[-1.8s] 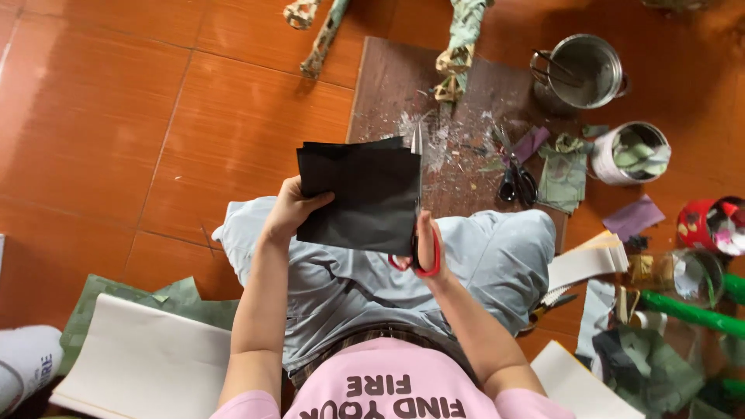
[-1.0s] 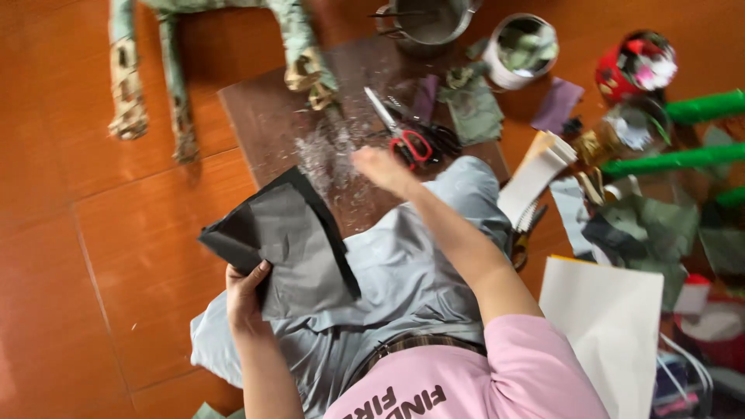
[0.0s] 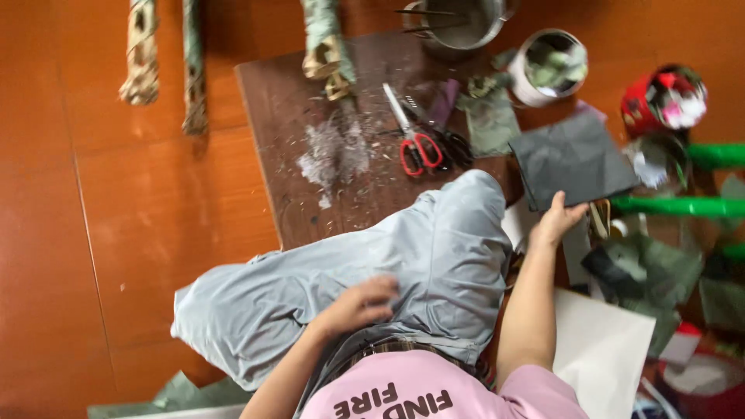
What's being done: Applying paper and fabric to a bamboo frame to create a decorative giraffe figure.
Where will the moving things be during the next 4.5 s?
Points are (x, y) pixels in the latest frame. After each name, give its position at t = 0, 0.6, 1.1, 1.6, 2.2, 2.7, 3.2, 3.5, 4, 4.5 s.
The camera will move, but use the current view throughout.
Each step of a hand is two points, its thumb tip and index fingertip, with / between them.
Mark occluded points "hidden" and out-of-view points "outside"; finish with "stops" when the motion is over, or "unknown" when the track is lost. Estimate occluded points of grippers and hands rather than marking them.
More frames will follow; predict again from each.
bamboo giraffe frame with green paper: (317, 17) outside outside (241, 84) (253, 101) stops
black paper sheet: hidden hidden hidden hidden hidden hidden (545, 178) (545, 179) (553, 173) (571, 195)
left hand: (390, 315)/(396, 296) (363, 299)/(378, 280) (309, 244)/(312, 229) (300, 226)/(310, 220) (323, 258)/(332, 264) (335, 269)/(345, 264) (323, 270)/(334, 266) (302, 267)/(308, 254) (322, 262)/(324, 248) (325, 264)/(326, 251)
right hand: (564, 192)/(585, 186) (350, 85)/(355, 41) (309, 130)/(310, 128) (388, 346)/(343, 309) (513, 175)/(516, 174) (545, 188)/(550, 185) (548, 184)/(552, 185) (554, 177)/(561, 180) (567, 174)/(565, 170) (535, 204)/(560, 162)

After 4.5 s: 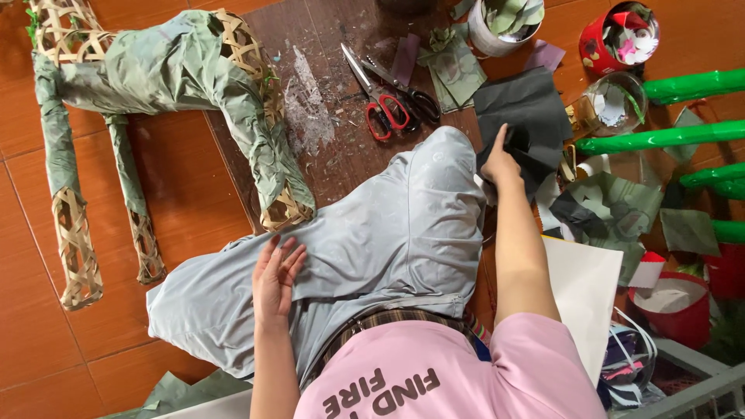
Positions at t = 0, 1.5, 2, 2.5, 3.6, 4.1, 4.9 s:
black paper sheet: (521, 157) (362, 255) (358, 236) (356, 199) (307, 238) (280, 230) (292, 218)
black paper sheet: (526, 161) (409, 199) (498, 110) (505, 116) stops
left hand: (277, 251)/(278, 236) (338, 242)/(345, 230) (320, 246)/(327, 244) (285, 245)/(301, 233) (272, 232)/(288, 223) (257, 235)/(288, 219) (289, 213)/(283, 206)
right hand: (488, 168)/(511, 124) (425, 185)/(424, 179) (493, 137)/(525, 116) (366, 203)/(352, 180) (330, 216)/(330, 189) (305, 234)/(303, 226) (293, 203)/(304, 197)

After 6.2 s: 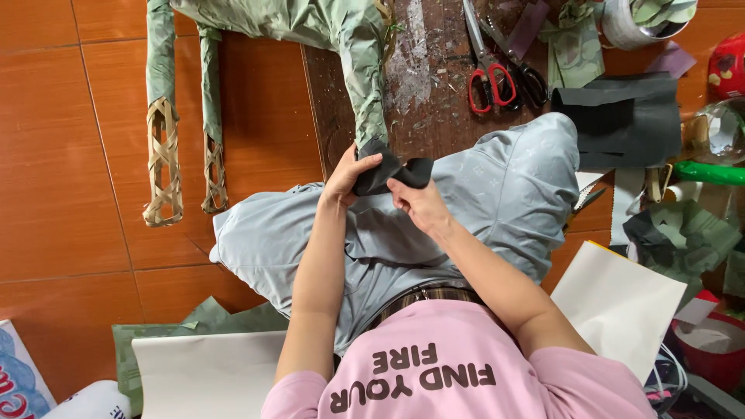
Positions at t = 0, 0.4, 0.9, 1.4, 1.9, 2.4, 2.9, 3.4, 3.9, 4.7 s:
black paper sheet: (382, 170) (377, 170) (378, 171) (344, 170) (348, 166) (356, 167) (362, 168) stops
yellow paper strip with white back: (587, 184) (587, 184) (587, 184) (587, 184) (587, 184) (577, 179) (658, 287) (454, 215) (443, 198) (462, 211)
left hand: (380, 157)/(379, 138) (381, 157)/(380, 142) (384, 158)/(386, 144) (327, 149)/(337, 145) (343, 152)/(360, 131) (355, 151)/(369, 131) (362, 151)/(375, 134) (361, 147)/(373, 132) (364, 148)/(379, 137) (364, 152)/(378, 133)
right hand: (390, 181)/(397, 185) (392, 162)/(399, 157) (391, 158)/(400, 142) (362, 151)/(369, 144) (582, 181)/(583, 175) (578, 200)/(581, 198) (605, 264)/(608, 247) (442, 192)/(445, 178) (428, 168)/(433, 160) (452, 192)/(433, 194)

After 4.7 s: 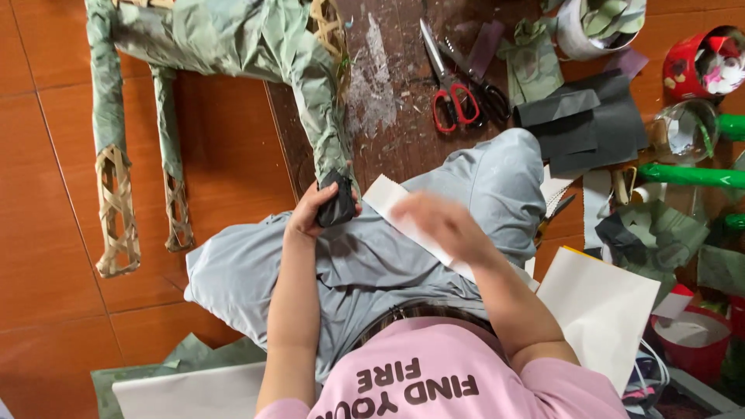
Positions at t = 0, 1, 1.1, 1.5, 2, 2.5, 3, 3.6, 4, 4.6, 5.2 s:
bamboo giraffe frame with green paper: (221, 35) (221, 35) (221, 35) (221, 35) (221, 35) (221, 35) (221, 35) (226, 25) (227, 34) (235, 46) (259, 59)
black paper sheet: (335, 199) (335, 199) (336, 199) (336, 196) (333, 196) (331, 195) (342, 197) (346, 183) (346, 192) (356, 192) (372, 195)
yellow paper strip with white back: (428, 233) (425, 230) (425, 231) (428, 216) (521, 120) outside (557, 42) (551, 79) (518, 63) (472, 87) (417, 153)
left hand: (334, 184)/(348, 163) (334, 184)/(348, 162) (334, 183)/(348, 162) (334, 180)/(347, 161) (333, 179)/(346, 160) (333, 174)/(343, 157) (343, 177)/(352, 160) (346, 165)/(358, 156) (346, 172)/(356, 163) (353, 173)/(364, 176) (308, 170)/(331, 164)
right hand: (417, 216)/(400, 219) (399, 197)/(411, 194) (399, 207)/(411, 197) (408, 191)/(404, 187) (477, 61)/(476, 60) outside outside outside outside (480, 20)/(467, 1) (356, 185)/(337, 175)

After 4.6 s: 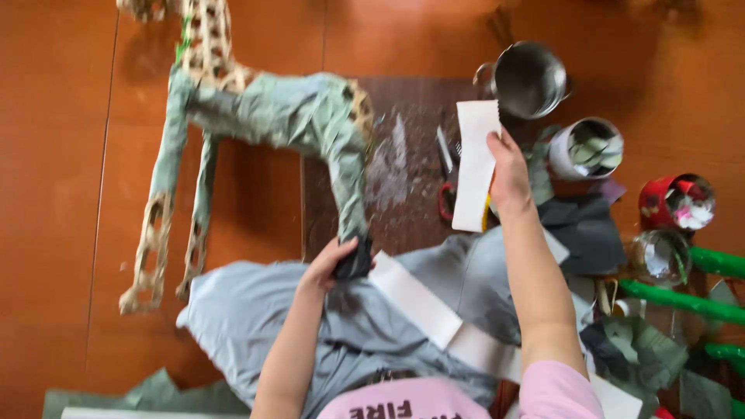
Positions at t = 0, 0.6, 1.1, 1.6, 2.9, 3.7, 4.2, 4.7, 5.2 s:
bamboo giraffe frame with green paper: (277, 112) (293, 124) (293, 124) (293, 124) (288, 121) (290, 120) (285, 125) (277, 126) (272, 128)
black paper sheet: (354, 257) (368, 262) (368, 262) (368, 262) (373, 267) (373, 268) (351, 273) stops
yellow paper strip with white back: (477, 186) (427, 232) (435, 228) (440, 229) (432, 217) (428, 237) (274, 197) (409, 233) (401, 227)
left hand: (355, 239)/(364, 244) (312, 227)/(334, 226) (342, 233)/(345, 239) (344, 235)/(348, 240) (379, 253)/(372, 240) (366, 250)/(334, 223) (298, 210)/(264, 200) (359, 233)/(334, 213) (367, 246)/(365, 228)
right hand: (490, 133)/(480, 117) (356, 251)/(341, 238) (398, 263)/(397, 281) (399, 241)/(400, 233) (403, 257)/(404, 270) (364, 229)/(355, 216) (351, 248)/(357, 219) (384, 228)/(383, 221) (384, 227)/(385, 220)

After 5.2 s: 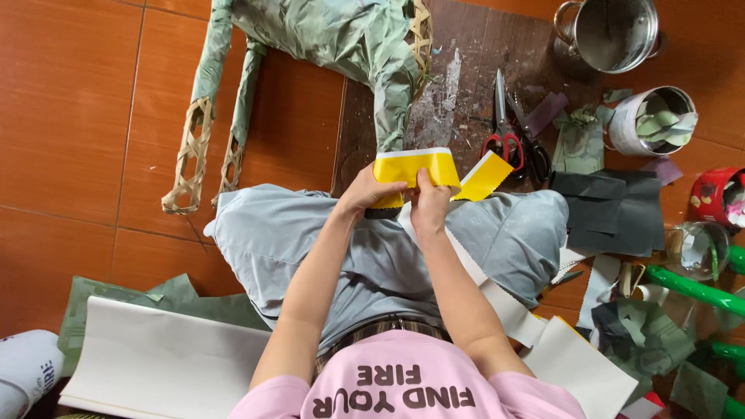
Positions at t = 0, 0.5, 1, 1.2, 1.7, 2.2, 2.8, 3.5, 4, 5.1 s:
yellow paper strip with white back: (442, 172) (470, 162) (430, 175) (408, 182) (357, 92) (405, 171) (439, 150) (387, 179) (367, 161) (397, 150)
left hand: (406, 186)/(404, 168) (408, 187)/(403, 170) (411, 193)/(392, 157) (409, 194)/(374, 147) (400, 138)/(397, 110) (391, 162)/(379, 144) (404, 171)/(395, 157) (401, 181)/(402, 180) (357, 119)/(352, 110) (402, 145)/(395, 129)
right hand: (422, 170)/(424, 162) (460, 185)/(454, 177) (395, 147)/(389, 167) (400, 144)/(385, 156) (396, 161)/(414, 136) (413, 153)/(408, 152) (538, 147)/(561, 133) (382, 144)/(380, 145) (383, 147)/(407, 123) (428, 139)/(427, 138)

